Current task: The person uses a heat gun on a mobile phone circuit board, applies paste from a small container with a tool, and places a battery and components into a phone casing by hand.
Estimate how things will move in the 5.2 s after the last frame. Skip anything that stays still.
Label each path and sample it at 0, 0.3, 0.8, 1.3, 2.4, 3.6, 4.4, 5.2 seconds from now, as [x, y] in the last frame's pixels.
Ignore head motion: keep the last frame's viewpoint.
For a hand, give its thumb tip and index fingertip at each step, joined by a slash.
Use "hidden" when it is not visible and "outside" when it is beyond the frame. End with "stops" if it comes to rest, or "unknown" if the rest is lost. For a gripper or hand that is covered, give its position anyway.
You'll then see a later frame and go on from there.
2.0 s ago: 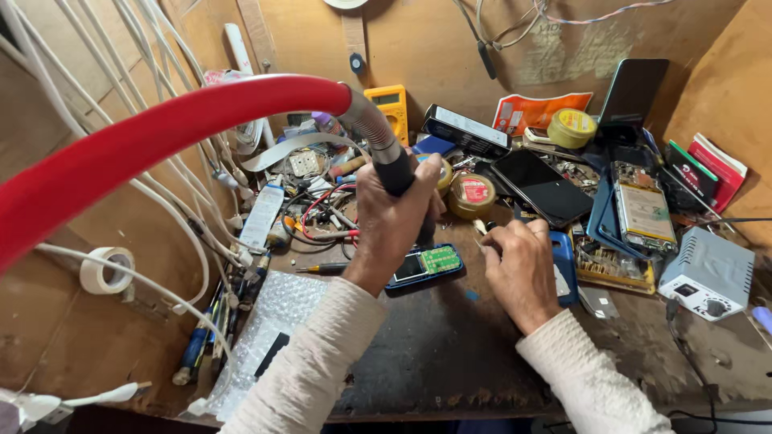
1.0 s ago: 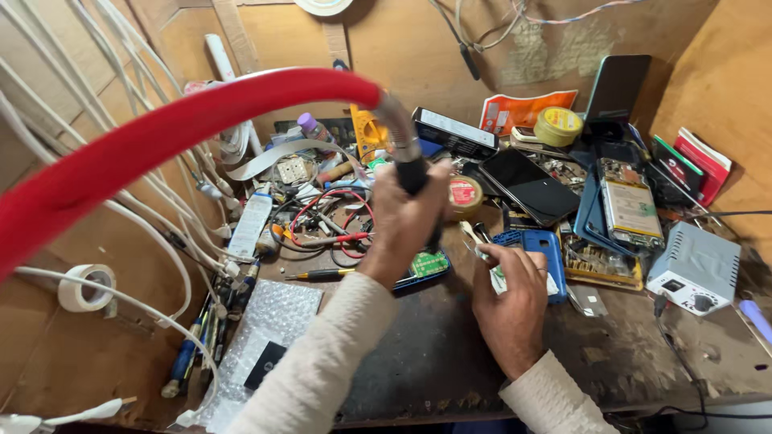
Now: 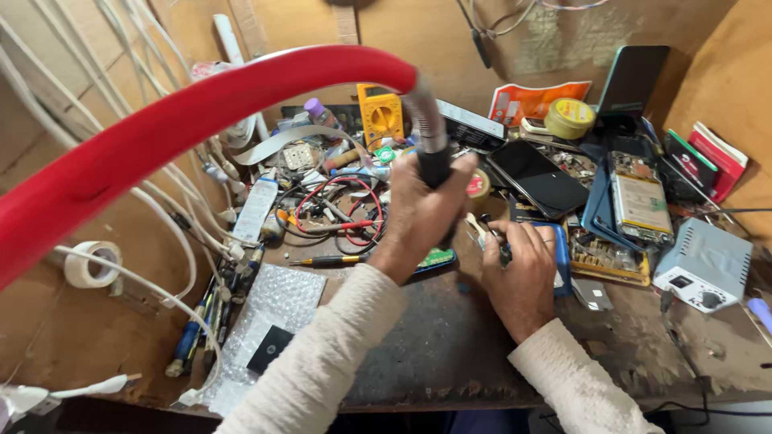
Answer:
black heat gun with red hose: [434, 166] [436, 168] [418, 175] [425, 165] [433, 158] [405, 156] [428, 153] [434, 165]
left hand: [472, 158]/[464, 185] [470, 161]/[463, 186] [457, 165]/[453, 192] [462, 156]/[457, 183] [468, 148]/[463, 179] [442, 147]/[441, 172] [462, 144]/[458, 175] [471, 156]/[466, 182]

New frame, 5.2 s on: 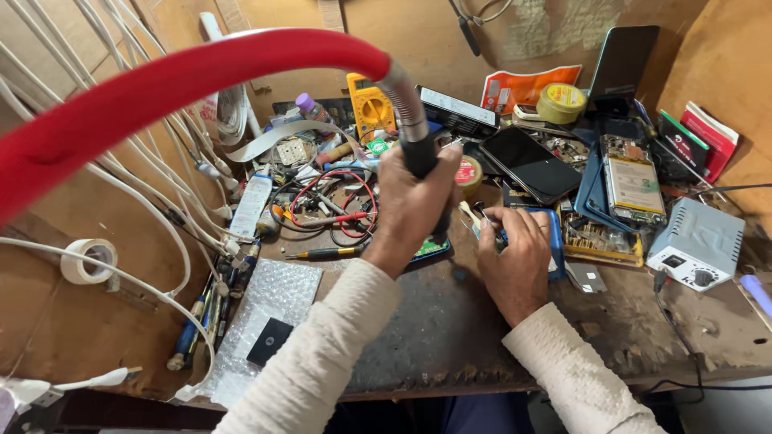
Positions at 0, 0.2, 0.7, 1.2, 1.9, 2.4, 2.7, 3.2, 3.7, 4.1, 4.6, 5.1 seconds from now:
black heat gun with red hose: [419, 157] [411, 156] [399, 149] [397, 147] [408, 151] [398, 138] [421, 144] [407, 138] [404, 147] [416, 141] [392, 143] [410, 151]
left hand: [455, 146]/[451, 172] [451, 146]/[446, 173] [440, 139]/[439, 167] [436, 139]/[436, 170] [440, 143]/[439, 174] [435, 130]/[433, 157] [449, 139]/[446, 170] [442, 130]/[437, 160] [438, 137]/[436, 169] [448, 134]/[446, 167] [427, 133]/[426, 163] [446, 140]/[445, 171]
right hand: [489, 226]/[490, 217] [488, 226]/[491, 215] [490, 227]/[491, 217] [465, 236]/[464, 219] [468, 230]/[472, 220] [472, 227]/[478, 220] stops

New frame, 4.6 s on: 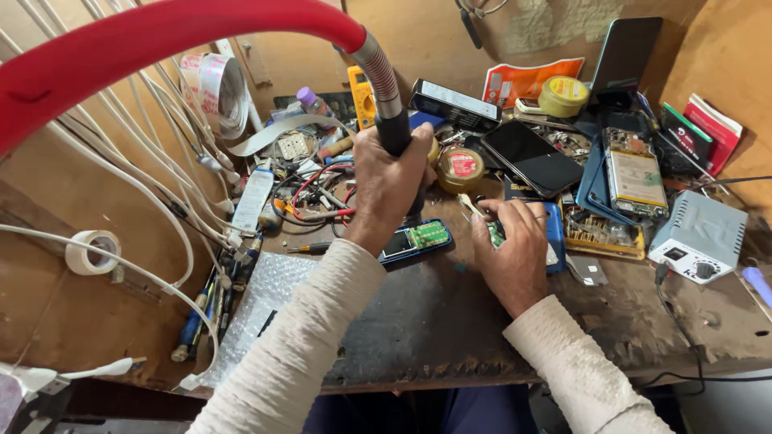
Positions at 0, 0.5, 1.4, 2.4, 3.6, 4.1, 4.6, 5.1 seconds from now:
black heat gun with red hose: [394, 134] [412, 142] [402, 151] [401, 136] [412, 140] [419, 138] [414, 147] [398, 142]
left hand: [429, 124]/[428, 155] [448, 131]/[447, 163] [441, 137]/[441, 165] [440, 127]/[440, 156] [440, 131]/[440, 160] [450, 129]/[450, 156] [453, 137]/[451, 162] [440, 132]/[439, 156]

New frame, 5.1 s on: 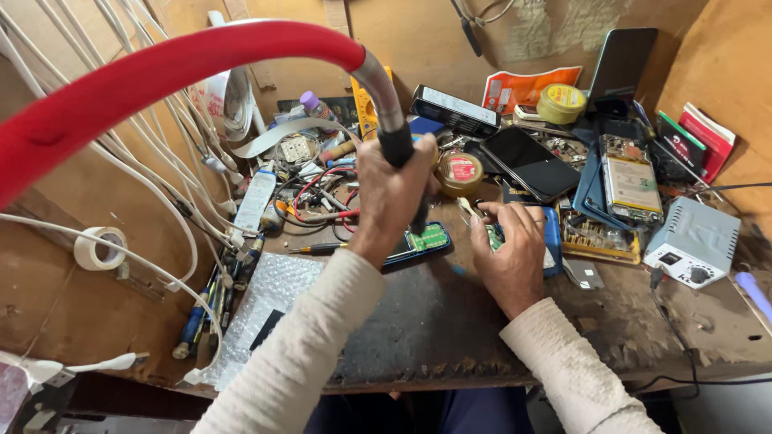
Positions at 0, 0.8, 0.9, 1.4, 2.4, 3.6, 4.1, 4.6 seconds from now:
black heat gun with red hose: [397, 146] [361, 198] [371, 205] [391, 265] outside outside outside outside
left hand: [438, 136]/[437, 159] [403, 156]/[415, 182] [398, 154]/[414, 156] [410, 353]/[376, 273] outside outside outside outside
right hand: [477, 221]/[483, 212] [508, 215]/[506, 215] [509, 237]/[484, 247] [420, 229]/[385, 236] outside outside outside outside

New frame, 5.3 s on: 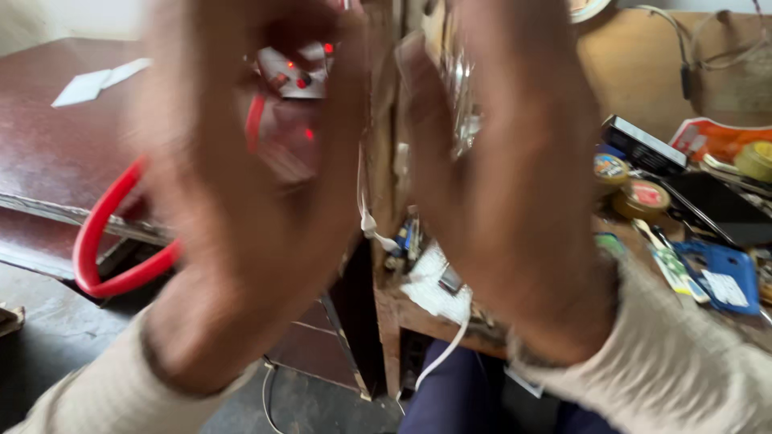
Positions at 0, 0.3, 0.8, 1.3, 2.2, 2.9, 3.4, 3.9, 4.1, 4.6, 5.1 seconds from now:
blue phone with exposed green circuit board: [607, 246] [607, 246] [607, 246] [601, 230] [607, 233] [586, 226] [587, 223] [589, 225] stops
left hand: [353, 98]/[305, 38] outside [663, 130]/[665, 124] [608, 244]/[614, 198] [583, 241]/[601, 195] [581, 275]/[585, 239] [584, 275]/[588, 237] [584, 268]/[568, 217] [595, 265]/[564, 208] [597, 260]/[564, 207] [596, 256]/[570, 232]
right hand: [447, 95]/[436, 19] [703, 10]/outside [654, 145]/[656, 129] [712, 256]/[708, 255] [601, 261]/[629, 240] [589, 280]/[600, 237] [590, 278]/[604, 235] [597, 270]/[625, 236] [614, 266]/[634, 240] [613, 265]/[613, 240] [605, 273]/[595, 241]

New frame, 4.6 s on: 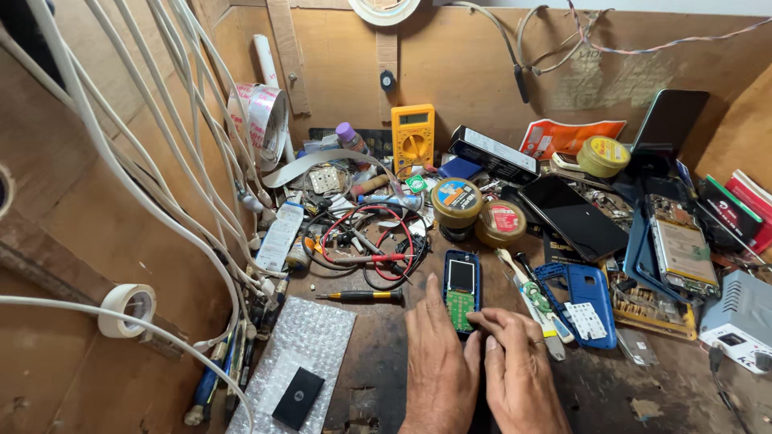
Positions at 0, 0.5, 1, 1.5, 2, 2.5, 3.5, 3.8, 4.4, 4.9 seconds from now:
blue phone with exposed green circuit board: [461, 291] [463, 285] [454, 280] [465, 291] [469, 315] [455, 298] [453, 289] [455, 286] stops
left hand: [475, 335]/[428, 277] [473, 331]/[442, 303] [470, 325]/[446, 311] [442, 322]/[435, 293] [458, 331]/[442, 272] [460, 325]/[434, 284] [452, 313]/[433, 281] [453, 309]/[434, 278] [451, 307]/[432, 272] [451, 306]/[432, 270]
right hand: [492, 340]/[487, 308] [487, 345]/[472, 303] [479, 337]/[468, 293] [459, 314]/[489, 276] [507, 317]/[506, 294] [482, 298]/[469, 281] [487, 297]/[464, 275] [487, 293]/[465, 275] [491, 292]/[468, 269] [492, 291]/[469, 269]

